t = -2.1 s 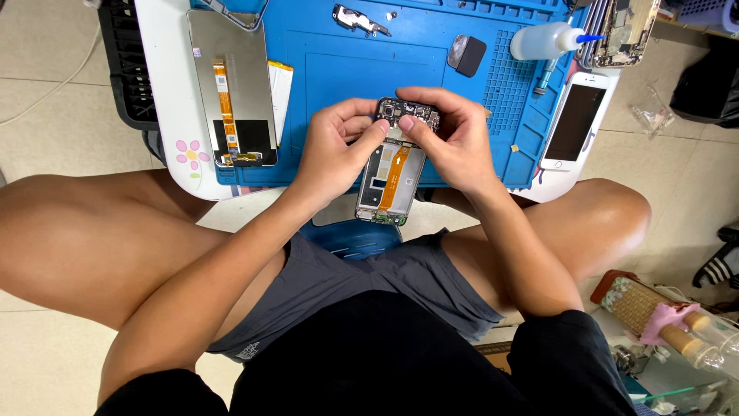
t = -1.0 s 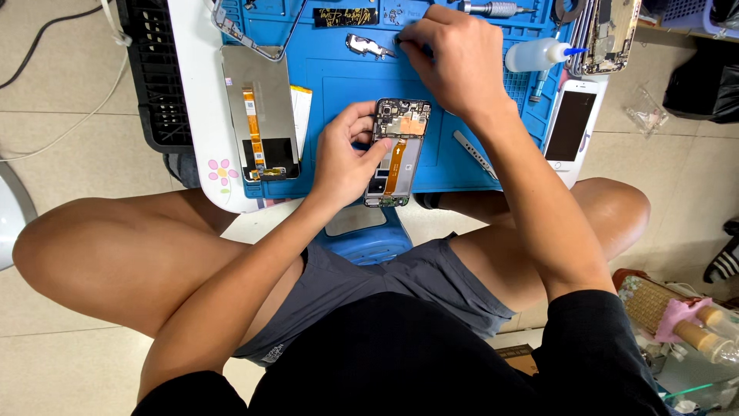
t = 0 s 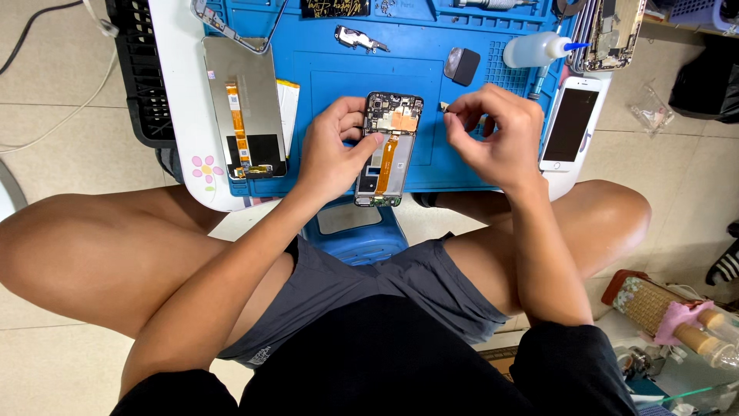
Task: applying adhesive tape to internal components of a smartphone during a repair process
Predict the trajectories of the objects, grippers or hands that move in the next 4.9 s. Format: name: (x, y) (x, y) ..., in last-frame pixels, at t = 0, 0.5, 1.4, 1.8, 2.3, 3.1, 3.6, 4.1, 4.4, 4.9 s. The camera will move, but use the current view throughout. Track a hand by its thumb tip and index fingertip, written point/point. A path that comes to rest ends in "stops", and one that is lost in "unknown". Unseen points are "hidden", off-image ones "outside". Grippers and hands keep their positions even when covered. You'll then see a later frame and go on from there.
opened smartphone chassis with orange flex cable: (387, 149) (387, 148) (374, 168) (373, 167) (375, 171) (378, 168) stops
tiny black camera module: (419, 89) (435, 118) hidden hidden hidden hidden hidden hidden hidden hidden
left hand: (377, 138)/(373, 106) (377, 137)/(372, 110) (378, 147)/(389, 116) (381, 149)/(388, 116) (390, 143)/(391, 120) (393, 141)/(392, 134) (393, 143)/(394, 131) (394, 144)/(396, 133) stops
right hand: (449, 112)/(451, 115) (438, 117)/(441, 123) (414, 124)/(421, 134) (412, 124)/(418, 136) (408, 130)/(415, 141) (402, 136)/(403, 132) stops

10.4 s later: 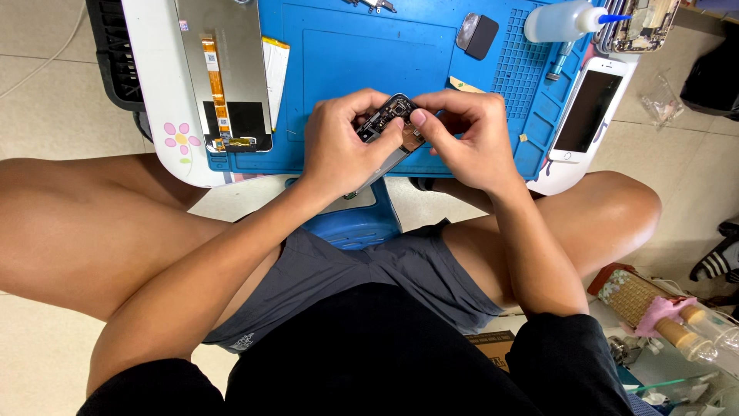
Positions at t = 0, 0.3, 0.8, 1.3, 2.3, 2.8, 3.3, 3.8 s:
left hand: (399, 123)/(401, 122) (398, 126)/(401, 123) (400, 121)/(407, 116) (406, 122)/(409, 111) (409, 144)/(411, 114) (403, 136)/(406, 106) stops
right hand: (414, 113)/(406, 107) (411, 117)/(405, 107) (420, 111)/(404, 105) (422, 113)/(410, 102) (425, 112)/(413, 102) (421, 100)/(415, 87) (419, 109)/(418, 99) (404, 108)/(407, 109)

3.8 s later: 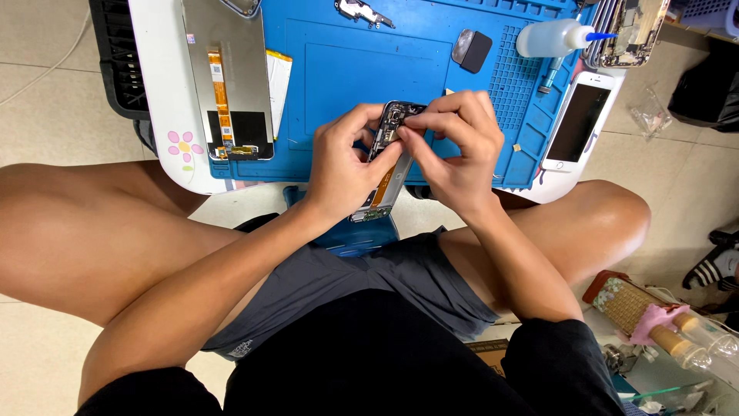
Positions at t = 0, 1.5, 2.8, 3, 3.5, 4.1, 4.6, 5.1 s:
opened smartphone chassis with orange flex cable: (388, 161) (373, 155) (392, 158) (391, 159) (393, 158) stops
left hand: (398, 143)/(399, 115) (389, 134)/(384, 107) (396, 141)/(398, 120) (395, 143)/(396, 126) (397, 147)/(391, 136) (406, 147)/(395, 144) (403, 149)/(396, 150) (407, 159)/(400, 161)
right hand: (403, 119)/(405, 120) (428, 103)/(417, 95) (398, 128)/(397, 125) (397, 131)/(394, 127) (391, 143)/(398, 132) (390, 149)/(400, 143) (386, 155)/(400, 151) (392, 161)/(404, 163)

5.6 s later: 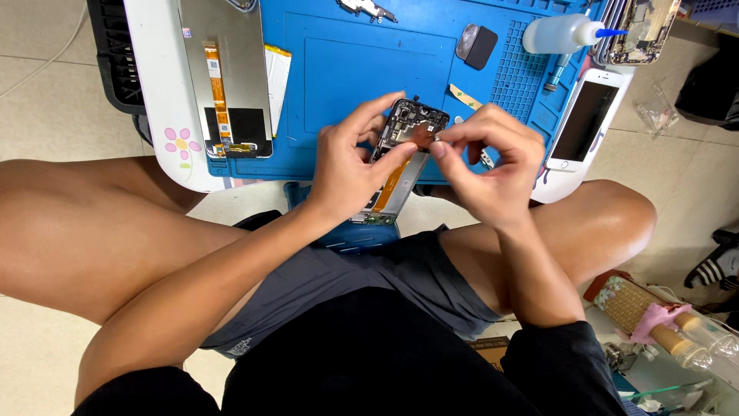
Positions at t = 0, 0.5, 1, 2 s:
opened smartphone chassis with orange flex cable: (397, 162) (387, 178) stops
left hand: (410, 147)/(402, 94) (411, 162)/(423, 114) (409, 163)/(422, 119) (403, 152)/(416, 131)
right hand: (430, 140)/(438, 138) (430, 148)/(435, 147) (426, 150)/(428, 149) (418, 149)/(424, 149)

